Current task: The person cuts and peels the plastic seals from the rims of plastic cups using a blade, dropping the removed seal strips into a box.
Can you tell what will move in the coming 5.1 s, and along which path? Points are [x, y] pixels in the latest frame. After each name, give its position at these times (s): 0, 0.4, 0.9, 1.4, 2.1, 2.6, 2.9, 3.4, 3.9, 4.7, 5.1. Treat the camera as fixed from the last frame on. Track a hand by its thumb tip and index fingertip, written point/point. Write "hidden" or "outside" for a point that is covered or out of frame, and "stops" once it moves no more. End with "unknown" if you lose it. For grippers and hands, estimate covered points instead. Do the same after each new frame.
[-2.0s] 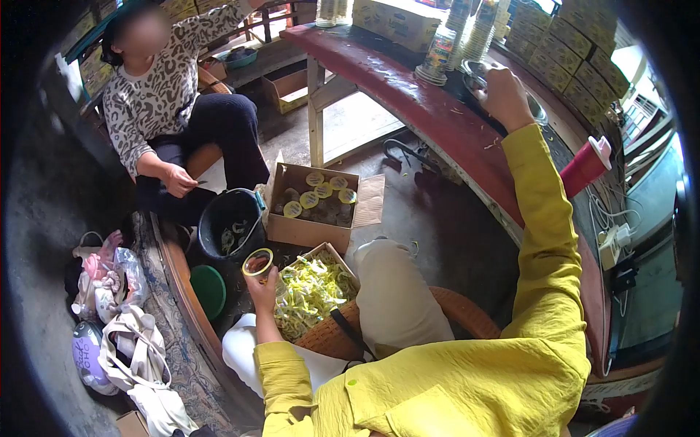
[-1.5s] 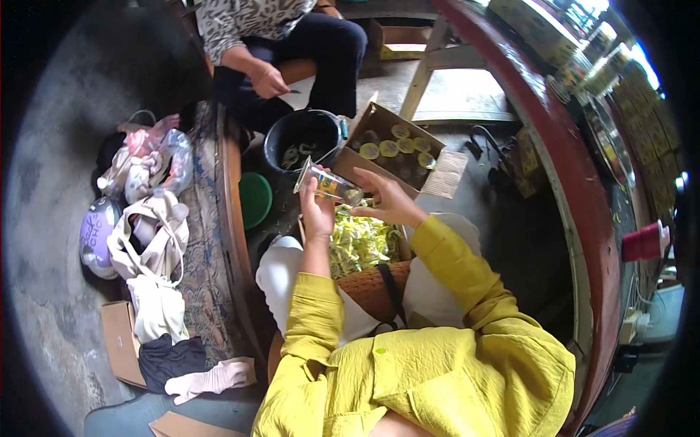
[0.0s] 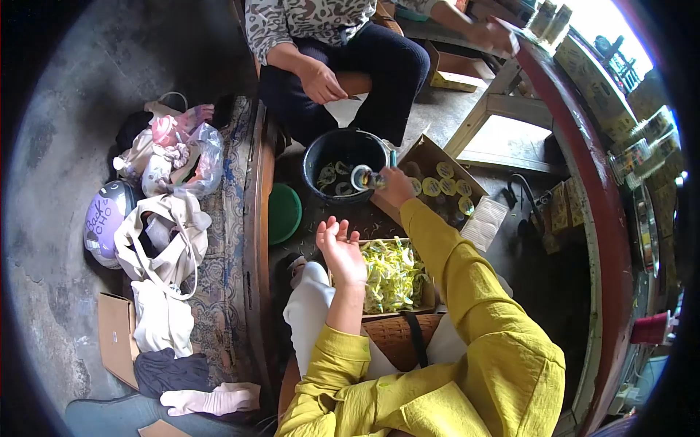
empty clear printed plastic cup: [369, 179] [453, 138] [659, 129] [656, 124] [656, 124] hidden hidden hidden hidden hidden hidden
plastic cup with yellow lemon seal: [466, 205] [466, 205] [466, 205] [466, 205] [466, 205] [466, 205] [465, 204] [477, 197] [444, 248] [375, 243] [380, 226]
left hand: [331, 223]/[324, 221] [308, 223]/[311, 225] [326, 220]/[324, 220] [332, 215]/[330, 217] [332, 219]/[328, 216] [328, 216]/[325, 210] [335, 216]/[331, 210] [359, 218]/[353, 206] [452, 269]/[438, 234] [380, 238]/[375, 226] [394, 243]/[386, 225]
right hand: [377, 182]/[383, 168] [470, 145]/[489, 142] unknown

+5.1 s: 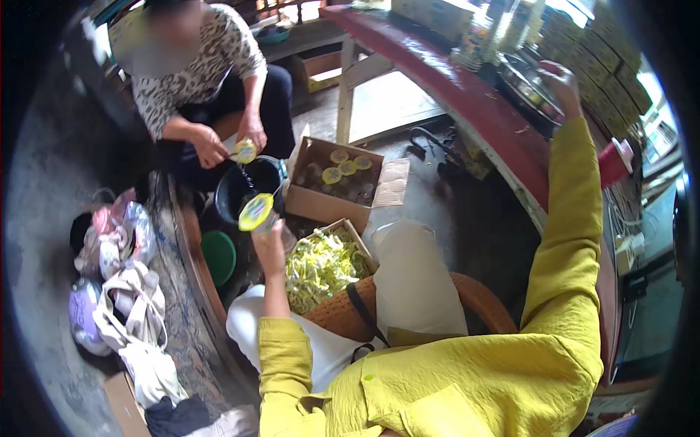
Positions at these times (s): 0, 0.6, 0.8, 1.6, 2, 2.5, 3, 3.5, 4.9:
small metal blade: [533, 63] [262, 185] [266, 199] [271, 209] [279, 205] [271, 203] [270, 205] [274, 202] [282, 208]
left hand: [277, 223]/[267, 213] [283, 212]/[256, 197] [284, 207]/[256, 196] [292, 213]/[262, 201] stops
right hand: [542, 70]/[537, 59] [280, 192]/[277, 174] [280, 206]/[277, 184] [293, 216]/[279, 204] [295, 208]/[284, 199] [295, 204]/[282, 199] [295, 207]/[282, 201] [297, 205]/[282, 200] [308, 209]/[295, 204]

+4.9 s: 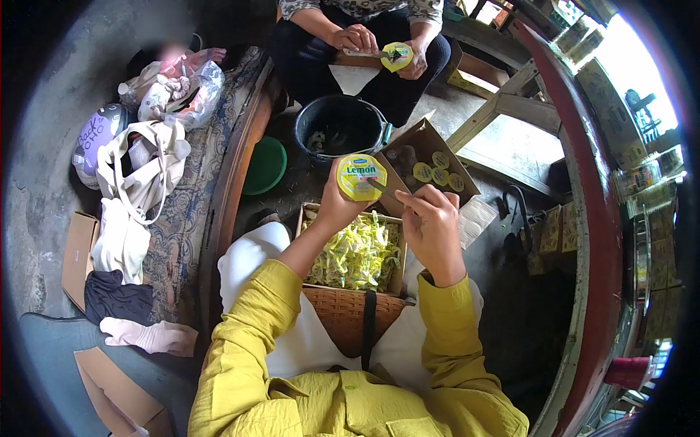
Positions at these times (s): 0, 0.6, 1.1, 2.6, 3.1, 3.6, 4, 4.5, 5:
plastic cup with yellow lemon seal: [361, 178] [374, 195] [379, 201] [381, 203] [380, 203] [379, 202] [379, 201] [378, 199] [372, 194]
small metal blade: [383, 188] [400, 192] [390, 196] [385, 199] [390, 199] [390, 200] [422, 196] [428, 194] [444, 182]
left hand: [378, 196]/[360, 162] [375, 222]/[380, 179] [382, 229]/[389, 186] [385, 233]/[391, 188] [387, 233]/[391, 188] unknown
right hand: [409, 211]/[401, 196] [434, 199]/[424, 192] [421, 201]/[411, 198] [422, 204]/[410, 199] [425, 204]/[412, 199] [428, 205]/[415, 197] [447, 203]/[432, 195] [453, 202]/[443, 194] [463, 191]/[457, 186]

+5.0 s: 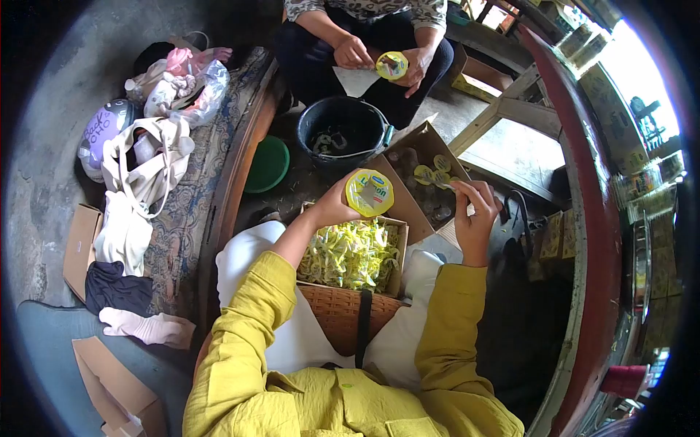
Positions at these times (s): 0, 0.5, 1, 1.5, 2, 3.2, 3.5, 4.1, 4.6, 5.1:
plastic cup with yellow lemon seal: [369, 193] [336, 157] [331, 139] [333, 144] [335, 146] [335, 145] [335, 146] [348, 148] stops
small metal blade: [440, 184] [435, 183] [436, 172] [433, 172] [431, 172] [445, 166] [487, 161] [470, 159] [476, 162] [476, 162]
left hand: [374, 219]/[375, 178] [351, 163]/[343, 143] [342, 146]/[325, 139] [338, 153]/[323, 139] [330, 160]/[325, 145] [327, 154]/[322, 140] [325, 156]/[322, 143] [344, 143]/[347, 138] stops
right hand: [459, 193]/[453, 187] [455, 195]/[449, 187] [460, 188]/[456, 179] [456, 187]/[452, 177] [452, 186]/[448, 177] [463, 185]/[464, 173] [486, 187]/[492, 178] [471, 185]/[476, 173] [476, 187]/[480, 177] [477, 186]/[481, 177]

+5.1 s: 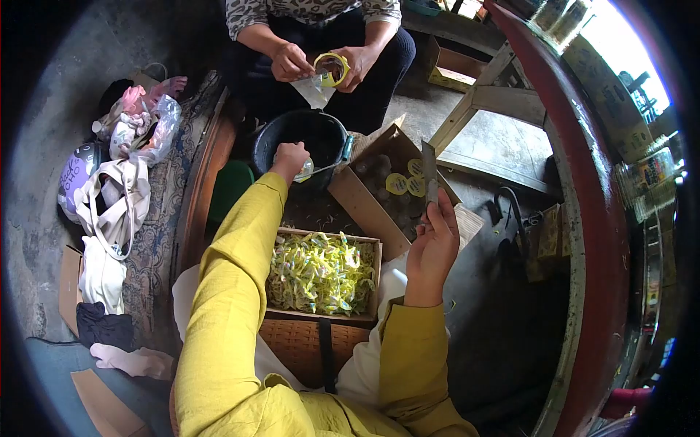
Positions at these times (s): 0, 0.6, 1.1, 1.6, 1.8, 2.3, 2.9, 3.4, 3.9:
plastic cup with yellow lemon seal: [303, 167] [299, 159] [291, 166] [288, 165] [290, 165] [264, 152] [283, 232] [284, 237] [290, 234]
small metal blade: [430, 173] [430, 173] [434, 173] [432, 173] [434, 171] [418, 177] [329, 210] [318, 227] [316, 227]
left hand: [296, 164]/[300, 159] [290, 164]/[288, 158] [284, 174]/[281, 160] [285, 175]/[280, 158] [289, 175]/[280, 156] [255, 155]/[269, 148] [291, 264]/[279, 218] [275, 263]/[275, 219] [295, 259]/[283, 219]
right hand: [432, 205]/[439, 191] [431, 205]/[438, 190] [436, 205]/[442, 191] [434, 206]/[442, 190] [436, 204]/[441, 190] [404, 208]/[410, 194] [364, 229]/[357, 224] [352, 234]/[340, 228] [348, 237]/[334, 229]

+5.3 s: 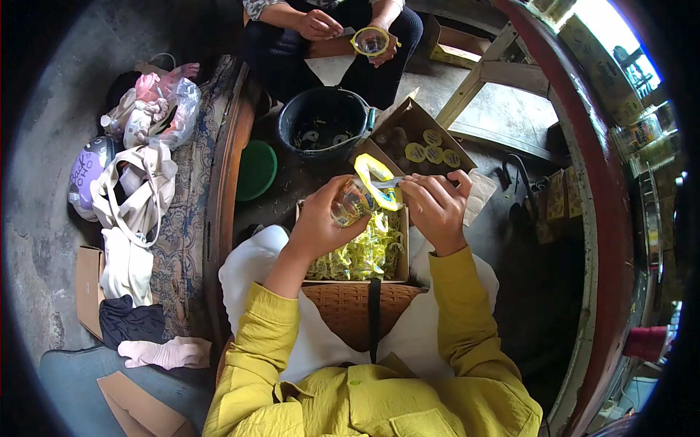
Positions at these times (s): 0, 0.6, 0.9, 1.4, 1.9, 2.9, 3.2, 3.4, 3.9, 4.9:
plastic cup with yellow lemon seal: [363, 192] [366, 194] [364, 197] [368, 205] [371, 214] [368, 196] [374, 206] [377, 214] [372, 207] [369, 204]
small metal blade: [390, 182] [389, 187] [388, 190] [389, 202] [394, 205] [387, 192] [393, 198] [394, 201] [400, 185] [400, 187]
left hand: [367, 216]/[357, 180] [367, 223]/[360, 188] [363, 227]/[357, 191] [368, 243]/[371, 204] [366, 260]/[380, 227] [373, 228]/[366, 190] [372, 243]/[371, 198] [373, 250]/[375, 207] [371, 243]/[374, 197] [370, 230]/[366, 192]
right hand: [412, 190]/[406, 185] [410, 189]/[402, 178] [406, 186]/[404, 163] [408, 189]/[405, 166] [409, 192]/[406, 169] [409, 193]/[403, 165] [411, 193]/[405, 165] [410, 192]/[405, 166] [418, 197]/[416, 190] [410, 201]/[407, 194]

